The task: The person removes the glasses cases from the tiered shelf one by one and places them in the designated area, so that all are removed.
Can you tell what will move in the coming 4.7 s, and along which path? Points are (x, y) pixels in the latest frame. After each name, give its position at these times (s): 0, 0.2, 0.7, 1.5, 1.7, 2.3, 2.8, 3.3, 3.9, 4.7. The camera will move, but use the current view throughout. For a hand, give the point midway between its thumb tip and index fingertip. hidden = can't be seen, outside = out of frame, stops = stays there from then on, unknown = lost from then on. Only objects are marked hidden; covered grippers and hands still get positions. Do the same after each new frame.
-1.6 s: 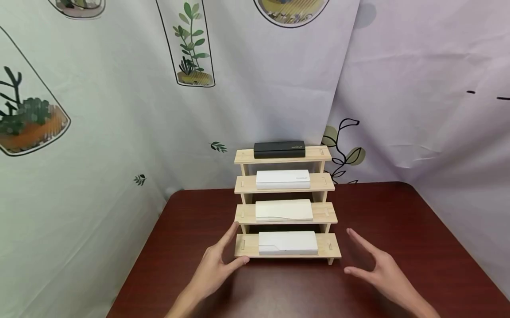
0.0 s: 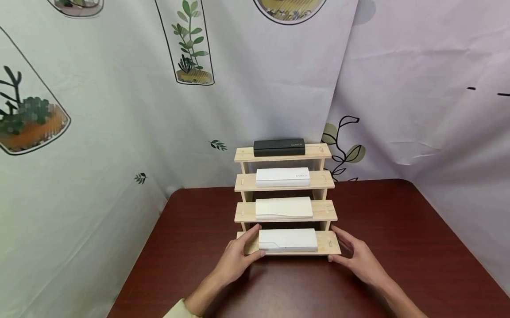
pale gray-white glasses case: (288, 240) (288, 240) (288, 240) (287, 241) (288, 240) (285, 241) (282, 241) (275, 241) (258, 236) (223, 219)
left hand: (259, 240) (259, 240) (260, 240) (260, 242) (260, 242) (258, 242) (255, 242) (248, 242) (229, 237) (188, 225)

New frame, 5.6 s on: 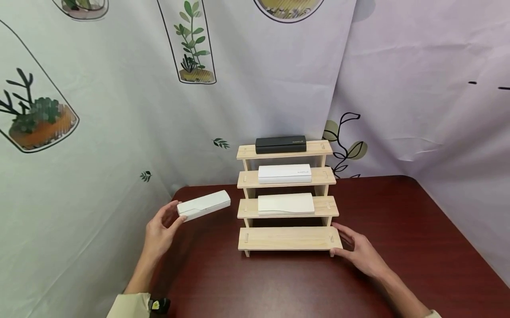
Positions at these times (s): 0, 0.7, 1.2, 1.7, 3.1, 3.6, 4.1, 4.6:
left hand: (175, 211) (180, 209) (181, 208) (185, 208) (185, 207) (173, 196) (179, 185) (190, 181)

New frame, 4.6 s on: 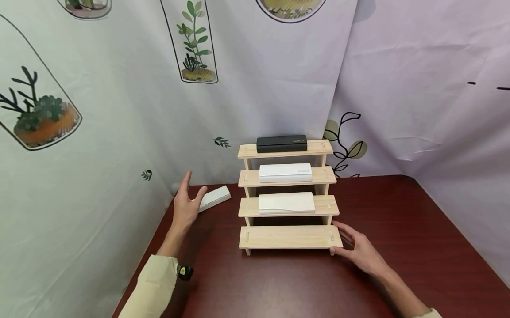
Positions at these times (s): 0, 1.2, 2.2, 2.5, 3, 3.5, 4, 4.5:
left hand: (191, 180) (223, 188) (243, 200) (248, 205) (259, 203) (262, 203) stops
right hand: (330, 237) (339, 206) (331, 204) (329, 205) stops

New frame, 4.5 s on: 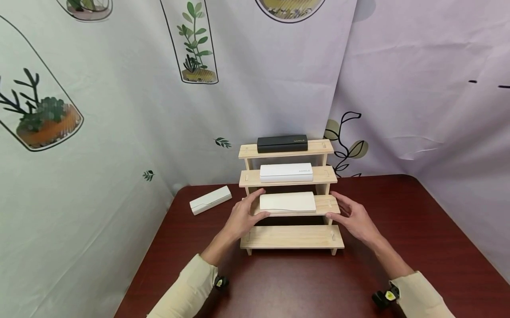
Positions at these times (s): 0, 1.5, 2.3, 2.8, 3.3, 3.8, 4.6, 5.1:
cream glasses case: (288, 202) (289, 204) (281, 206) (264, 205) (245, 205) (230, 208) (218, 209) (213, 210)
left hand: (264, 202) (265, 207) (257, 209) (238, 210) (220, 211) (204, 215) (191, 218) (187, 219)

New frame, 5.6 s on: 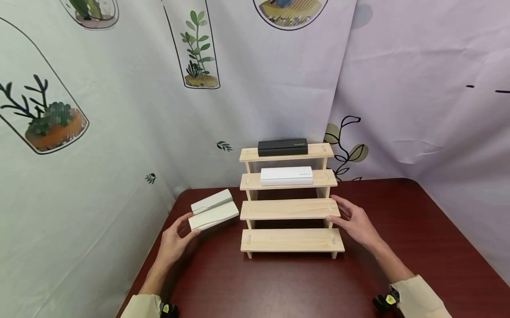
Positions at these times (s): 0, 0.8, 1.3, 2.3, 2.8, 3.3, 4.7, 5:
left hand: (190, 224) (192, 222) (192, 222) (189, 220) (187, 222) (179, 219) (196, 182) (207, 176)

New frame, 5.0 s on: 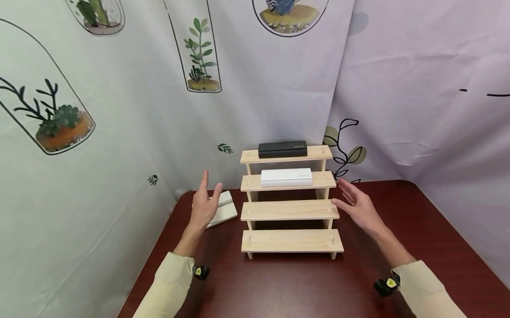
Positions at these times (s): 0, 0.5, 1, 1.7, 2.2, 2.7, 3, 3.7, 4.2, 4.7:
left hand: (208, 177) (230, 173) (251, 173) (261, 173) (264, 173) (265, 174) (265, 175) (267, 179) (265, 178) (262, 179)
right hand: (335, 190) (330, 181) (326, 179) stops

